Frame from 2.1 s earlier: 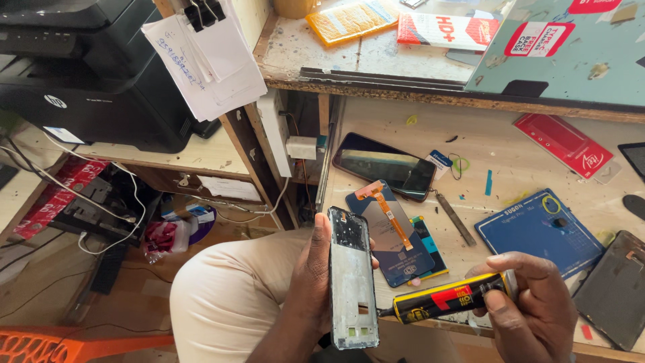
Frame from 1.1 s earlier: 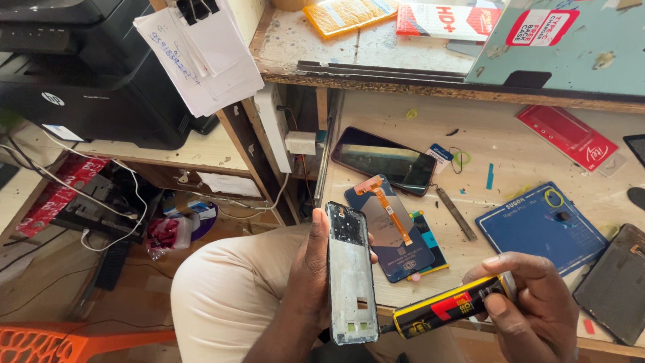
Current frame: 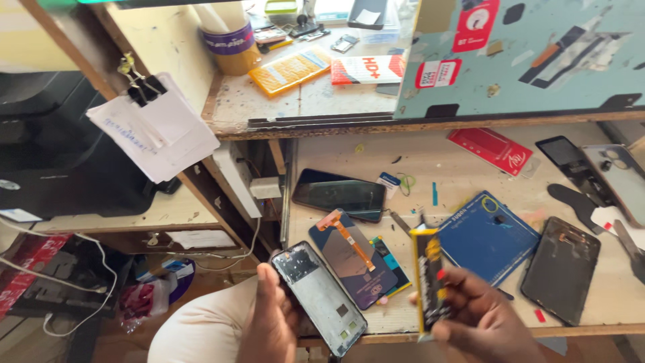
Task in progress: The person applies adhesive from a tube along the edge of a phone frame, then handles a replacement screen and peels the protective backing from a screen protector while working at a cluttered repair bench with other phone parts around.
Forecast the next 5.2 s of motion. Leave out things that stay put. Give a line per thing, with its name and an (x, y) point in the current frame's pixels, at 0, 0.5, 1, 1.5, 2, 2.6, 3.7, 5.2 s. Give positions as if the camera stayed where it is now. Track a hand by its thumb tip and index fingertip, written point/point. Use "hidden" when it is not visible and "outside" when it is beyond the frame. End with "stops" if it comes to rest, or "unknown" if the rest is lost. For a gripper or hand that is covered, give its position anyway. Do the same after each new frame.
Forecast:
grey phone frame: (319, 298) (332, 299) stops
black and yellow adhesive tube: (430, 280) (323, 344) outside outside outside outside outside (308, 252)
small black tube cap: (505, 294) (505, 294) (505, 295) outside outside outside (380, 357) (338, 224)
left hand: (255, 269)/(295, 254) (313, 319)/(320, 321) outside/(333, 356) outside outside outside outside (324, 257)/(294, 233)

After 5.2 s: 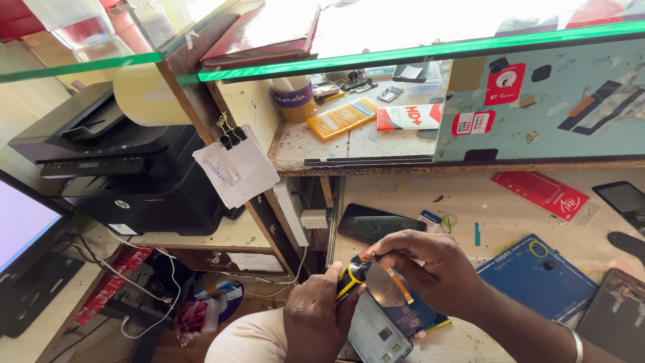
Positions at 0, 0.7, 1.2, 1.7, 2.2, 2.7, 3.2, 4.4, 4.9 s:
black and yellow adhesive tube: (348, 280) (349, 281) (348, 283) (347, 284) (350, 285) (347, 287) (348, 288) (331, 359) (332, 357)
small black tube cap: (375, 257) (376, 257) (375, 257) (376, 257) (380, 261) (379, 263) (379, 266) (362, 319) (362, 319)
left hand: (362, 287)/(336, 262) (362, 288)/(336, 263) (362, 289)/(337, 263) (362, 289)/(337, 264) (362, 292)/(339, 265) (357, 295)/(337, 267) (356, 297)/(338, 266) (347, 362)/(325, 340) (342, 356)/(325, 339)
right hand: (387, 262)/(378, 253) (388, 261)/(376, 255) (388, 260)/(377, 255) (387, 260)/(377, 255) (392, 266)/(384, 256) (390, 267)/(383, 260) (387, 271)/(384, 262) (371, 319)/(362, 311) (370, 322)/(363, 315)

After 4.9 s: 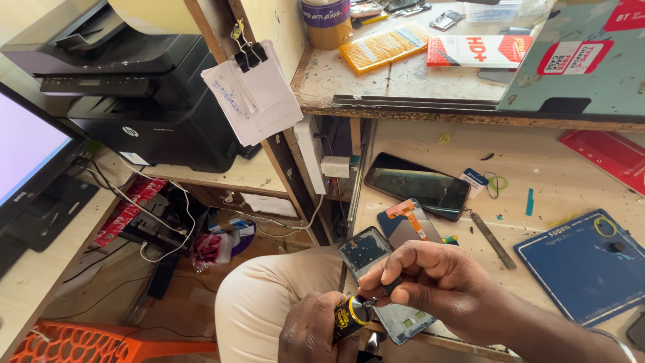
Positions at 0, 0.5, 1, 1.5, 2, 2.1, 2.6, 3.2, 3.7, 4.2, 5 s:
black and yellow adhesive tube: (348, 318) (348, 319) (342, 312) (340, 311) (341, 318) (340, 318) (341, 307) (354, 300) (372, 301) outside hidden
left hand: (358, 318)/(342, 298) (357, 319)/(342, 299) (341, 325)/(329, 291) (341, 324)/(330, 289) (347, 328)/(342, 300) (346, 328)/(341, 297) (338, 322)/(331, 283) (354, 315)/(346, 278) (375, 317)/(371, 281) outside outside
right hand: (399, 293)/(391, 283) (396, 290)/(389, 279) (401, 287)/(389, 277) (392, 291)/(392, 277) (404, 294)/(393, 284) (405, 296)/(394, 284) (395, 289)/(396, 273) (401, 294)/(401, 277) (405, 295)/(427, 294) outside unknown

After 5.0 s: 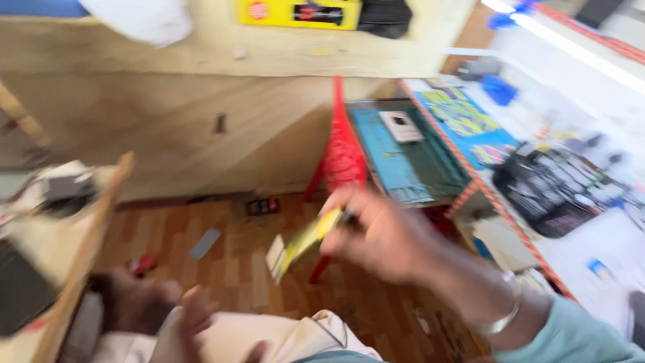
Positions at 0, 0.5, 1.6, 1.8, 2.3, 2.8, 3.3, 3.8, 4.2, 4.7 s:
black and yellow adhesive tube: (305, 242) (528, 132) hidden hidden hidden hidden hidden hidden hidden hidden
left hand: (232, 309)/(210, 291) (178, 278)/(156, 267) outside outside outside outside outside outside outside outside
right hand: (333, 247)/(336, 227) (521, 111)/(548, 116) (212, 217)/(219, 201) (108, 271)/(111, 256) outside outside outside outside outside outside

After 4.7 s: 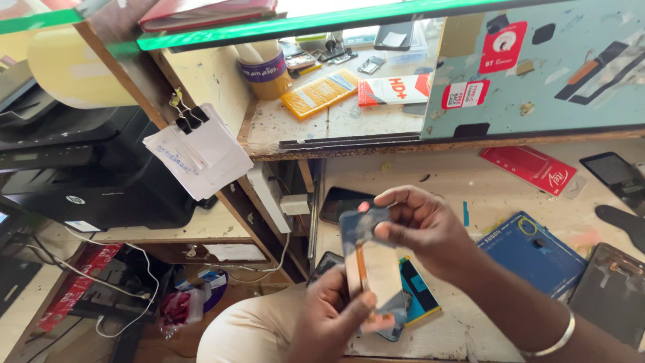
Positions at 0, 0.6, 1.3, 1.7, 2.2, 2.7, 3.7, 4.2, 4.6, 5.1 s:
replacement screen with orange flex cable: (373, 269) (360, 287) (356, 289) (357, 289) (355, 289) (358, 291) (318, 280) (310, 289) (328, 286) (322, 280)
clear protective film: hidden hidden hidden hidden hidden (362, 289) (371, 274) (380, 288) (371, 329) (368, 324)
left hand: (363, 290)/(372, 270) (361, 316)/(359, 267) (358, 327)/(362, 273) (362, 325)/(374, 284) (360, 325)/(363, 270) (363, 327)/(376, 290) (291, 294)/(341, 278) (308, 324)/(322, 273) (342, 330)/(329, 270) (328, 313)/(322, 262)
right hand: (382, 231)/(379, 205) (368, 255)/(368, 232) (365, 260)/(364, 240) (365, 260)/(363, 239) (365, 260)/(363, 240) (368, 262)/(368, 246) (401, 259)/(404, 248) (391, 255)/(382, 246) (397, 302)/(395, 283) (387, 324)/(393, 304)

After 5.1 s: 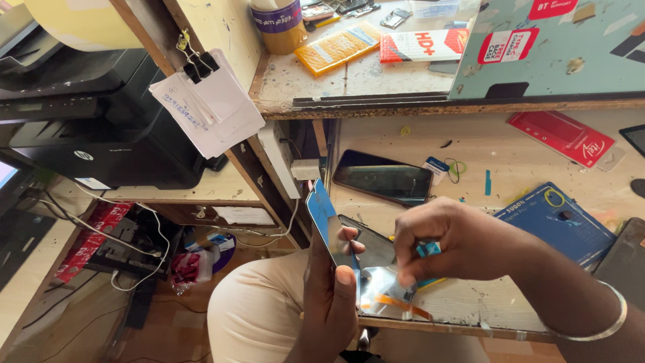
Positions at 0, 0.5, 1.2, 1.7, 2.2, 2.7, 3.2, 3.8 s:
replacement screen with orange flex cable: (336, 240) (334, 243) (318, 246) (325, 261) (326, 257) (317, 255) (313, 252) (319, 251)
clear protective film: (383, 282) (374, 267) (389, 297) (394, 289) (386, 294) (383, 296) (381, 297) (378, 304)
left hand: (344, 268)/(338, 220) (341, 280)/(346, 230) (323, 279)/(325, 226) (353, 315)/(345, 257) (352, 311)/(314, 233) (339, 304)/(329, 238) (327, 301)/(325, 236) (327, 300)/(330, 235)
right hand: (403, 282)/(410, 264) (387, 229)/(400, 235) (405, 222)/(407, 247) (382, 269)/(375, 260) (381, 279)/(382, 270) (387, 286)/(384, 276) (388, 286)/(385, 277) (385, 291)/(381, 283)

